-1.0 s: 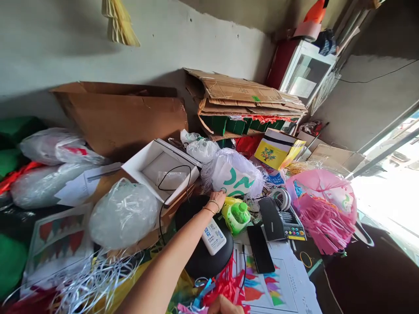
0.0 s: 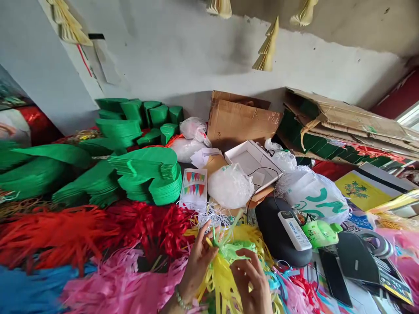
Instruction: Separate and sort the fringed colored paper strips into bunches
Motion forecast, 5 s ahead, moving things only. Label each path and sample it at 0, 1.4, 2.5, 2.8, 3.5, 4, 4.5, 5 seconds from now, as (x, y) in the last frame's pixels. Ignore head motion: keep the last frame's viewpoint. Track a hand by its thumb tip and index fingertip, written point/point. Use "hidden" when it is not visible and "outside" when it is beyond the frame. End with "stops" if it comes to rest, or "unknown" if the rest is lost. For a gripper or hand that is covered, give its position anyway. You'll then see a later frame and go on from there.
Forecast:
multicolored fringed paper tassel bunch on white string: (223, 266) (239, 251) (242, 266) (238, 261) (246, 257) (241, 269) (246, 266) (243, 266)
left hand: (217, 244)/(210, 220) (235, 236)/(235, 230) (245, 242)/(243, 253) (241, 248)/(239, 244) (241, 255)/(250, 252) (241, 239)/(238, 251) (244, 244)/(243, 247) (245, 251)/(246, 259)
right hand: (236, 267)/(232, 271) (248, 257)/(242, 259) (250, 245)/(245, 247) (248, 248)/(245, 248) (255, 244)/(252, 251) (254, 252)/(253, 264) (253, 246)/(251, 257) (248, 252)/(249, 263)

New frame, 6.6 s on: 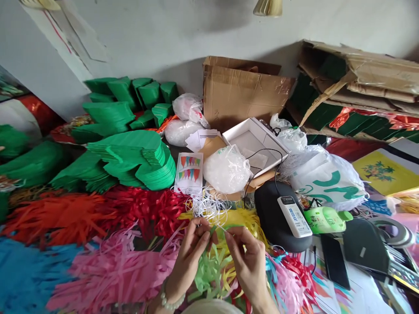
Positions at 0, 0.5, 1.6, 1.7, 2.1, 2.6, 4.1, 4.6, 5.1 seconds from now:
multicolored fringed paper tassel bunch on white string: (213, 263) (218, 266) (215, 259) (214, 259) (218, 256) (216, 256) (234, 275) (231, 289) (229, 297)
left hand: (209, 232)/(209, 229) (217, 239)/(214, 236) (218, 233)/(215, 241) (217, 231)/(213, 238) (227, 253)/(223, 233) (221, 231)/(221, 231) unknown
right hand: (227, 236)/(225, 243) (225, 235)/(225, 242) (231, 237)/(230, 226) (234, 237)/(229, 230) (229, 236)/(225, 245) (229, 242)/(229, 251) (255, 257)/(261, 267) (247, 273)/(249, 287) (242, 285)/(240, 299)

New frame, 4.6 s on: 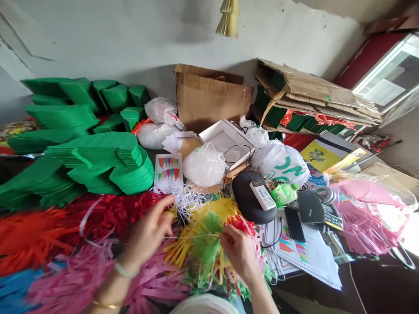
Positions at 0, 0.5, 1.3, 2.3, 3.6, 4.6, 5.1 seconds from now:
multicolored fringed paper tassel bunch on white string: (213, 249) (212, 256) (197, 246) (182, 268) (202, 223) (204, 213) (203, 212)
left hand: (163, 215)/(167, 202) (142, 222)/(144, 220) (167, 229)/(165, 228) (150, 230)/(149, 233) (175, 207)/(175, 208) (176, 202)/(175, 205) (185, 205)/(176, 216)
right hand: (225, 237)/(227, 246) (222, 246)/(221, 256) (255, 244)/(251, 246) (277, 228)/(280, 235) (275, 208)/(275, 210) (276, 202)/(276, 204) (275, 199)/(273, 203)

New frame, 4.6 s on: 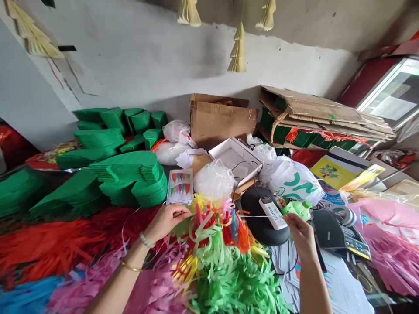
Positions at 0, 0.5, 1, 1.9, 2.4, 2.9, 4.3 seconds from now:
multicolored fringed paper tassel bunch on white string: (215, 229) (214, 227) (224, 245) (211, 306) (229, 250) (236, 228) (135, 187)
left hand: (190, 215)/(189, 219) (197, 220)/(188, 230) (231, 252)/(236, 281) (222, 259)/(210, 267) (193, 239)/(186, 247) (244, 249)/(237, 207) (147, 193)/(139, 177)
right hand: (286, 220)/(287, 223) (285, 217)/(283, 221) (213, 287)/(214, 299) outside/(205, 252) (229, 240)/(237, 233) (220, 212)/(230, 207) (277, 312)/outside

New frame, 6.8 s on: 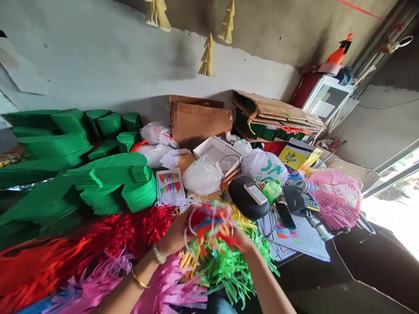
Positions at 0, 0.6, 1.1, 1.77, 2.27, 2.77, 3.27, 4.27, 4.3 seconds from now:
multicolored fringed paper tassel bunch on white string: (211, 227) (217, 250) (229, 238) (228, 230) (230, 228) (229, 223) stops
white packaging pouch with tassel picture: (288, 234) (288, 234) (288, 234) (288, 234) (288, 234) (281, 237) (292, 244) (240, 251) (237, 253)
left hand: (201, 229)/(205, 211) (219, 260)/(219, 232) (229, 243)/(232, 238) (225, 239)/(229, 230) (224, 228)/(232, 223) (287, 248)/(293, 240) (296, 235)/(296, 227) (242, 218)/(242, 213) (238, 222)/(240, 216)

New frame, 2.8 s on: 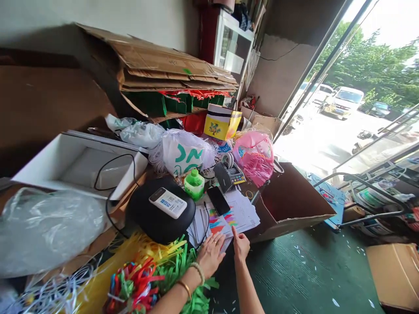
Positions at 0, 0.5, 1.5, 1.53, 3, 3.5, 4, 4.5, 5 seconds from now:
white packaging pouch with tassel picture: (223, 225) (233, 227) outside outside outside outside outside outside outside
left hand: (222, 253)/(227, 237) (230, 226)/(230, 214) outside outside unknown
right hand: (234, 227)/(236, 241) (248, 227)/(247, 241) outside outside unknown

